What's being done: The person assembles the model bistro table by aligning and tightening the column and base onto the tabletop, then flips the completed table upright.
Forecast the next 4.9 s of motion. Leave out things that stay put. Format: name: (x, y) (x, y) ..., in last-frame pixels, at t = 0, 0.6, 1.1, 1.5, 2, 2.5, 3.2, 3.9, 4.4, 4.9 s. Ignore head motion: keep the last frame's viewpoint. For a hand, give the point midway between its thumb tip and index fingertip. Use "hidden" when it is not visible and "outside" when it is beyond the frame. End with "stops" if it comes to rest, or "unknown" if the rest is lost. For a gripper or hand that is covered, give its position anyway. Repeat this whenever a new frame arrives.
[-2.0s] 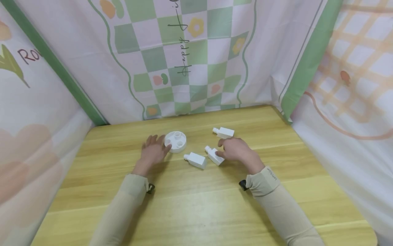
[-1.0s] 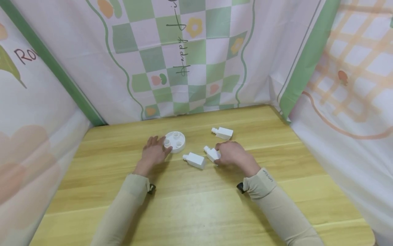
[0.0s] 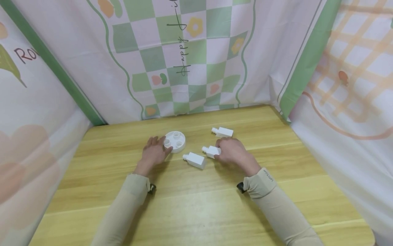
white block leg with threaded tip: (212, 152) (212, 148) (209, 145) (207, 142) (203, 140) (199, 139) (193, 139) (187, 138) (184, 139) (181, 139)
right hand: (225, 153) (223, 147) (220, 145) (217, 143) (213, 141) (210, 140) (204, 139) (196, 139) (194, 139) (191, 138)

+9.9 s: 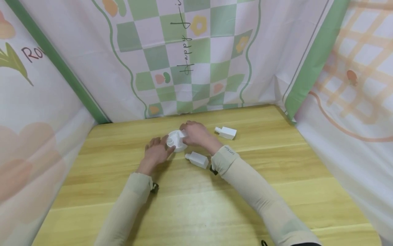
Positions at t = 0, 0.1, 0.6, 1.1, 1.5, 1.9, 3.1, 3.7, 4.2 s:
right hand: (190, 135) (189, 136) (190, 138) (190, 138) (191, 137) (199, 136) (204, 136) stops

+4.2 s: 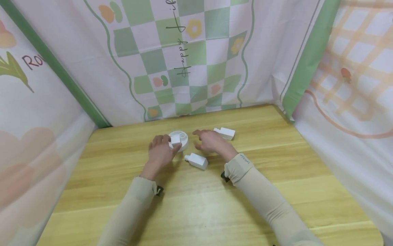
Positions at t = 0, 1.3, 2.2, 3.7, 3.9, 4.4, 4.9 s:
left hand: (183, 142) (178, 139) (175, 139) stops
right hand: (202, 139) (209, 137) (211, 140) (208, 160) (208, 162) (208, 161) (208, 155)

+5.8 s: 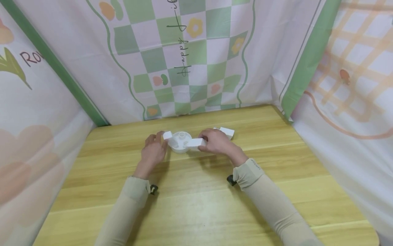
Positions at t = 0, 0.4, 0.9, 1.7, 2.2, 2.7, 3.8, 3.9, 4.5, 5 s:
white block leg with threaded tip: (195, 142) (195, 138) (193, 137) (190, 137) (187, 139) (185, 138) (182, 137) (183, 137) (185, 135) (188, 137)
right hand: (207, 144) (205, 139) (203, 137) (197, 134) (196, 136) (195, 136) (190, 133) (189, 133) (193, 131) (197, 137)

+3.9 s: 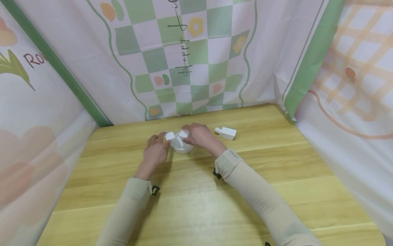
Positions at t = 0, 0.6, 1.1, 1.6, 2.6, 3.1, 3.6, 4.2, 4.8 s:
white block leg with threaded tip: (184, 137) (186, 135) (189, 137) (188, 139) (189, 139) (189, 140) (189, 139) (187, 141) (181, 146)
right hand: (191, 133) (195, 131) (199, 137) (197, 138) (198, 138) (206, 136) (210, 136) (212, 136) (213, 136)

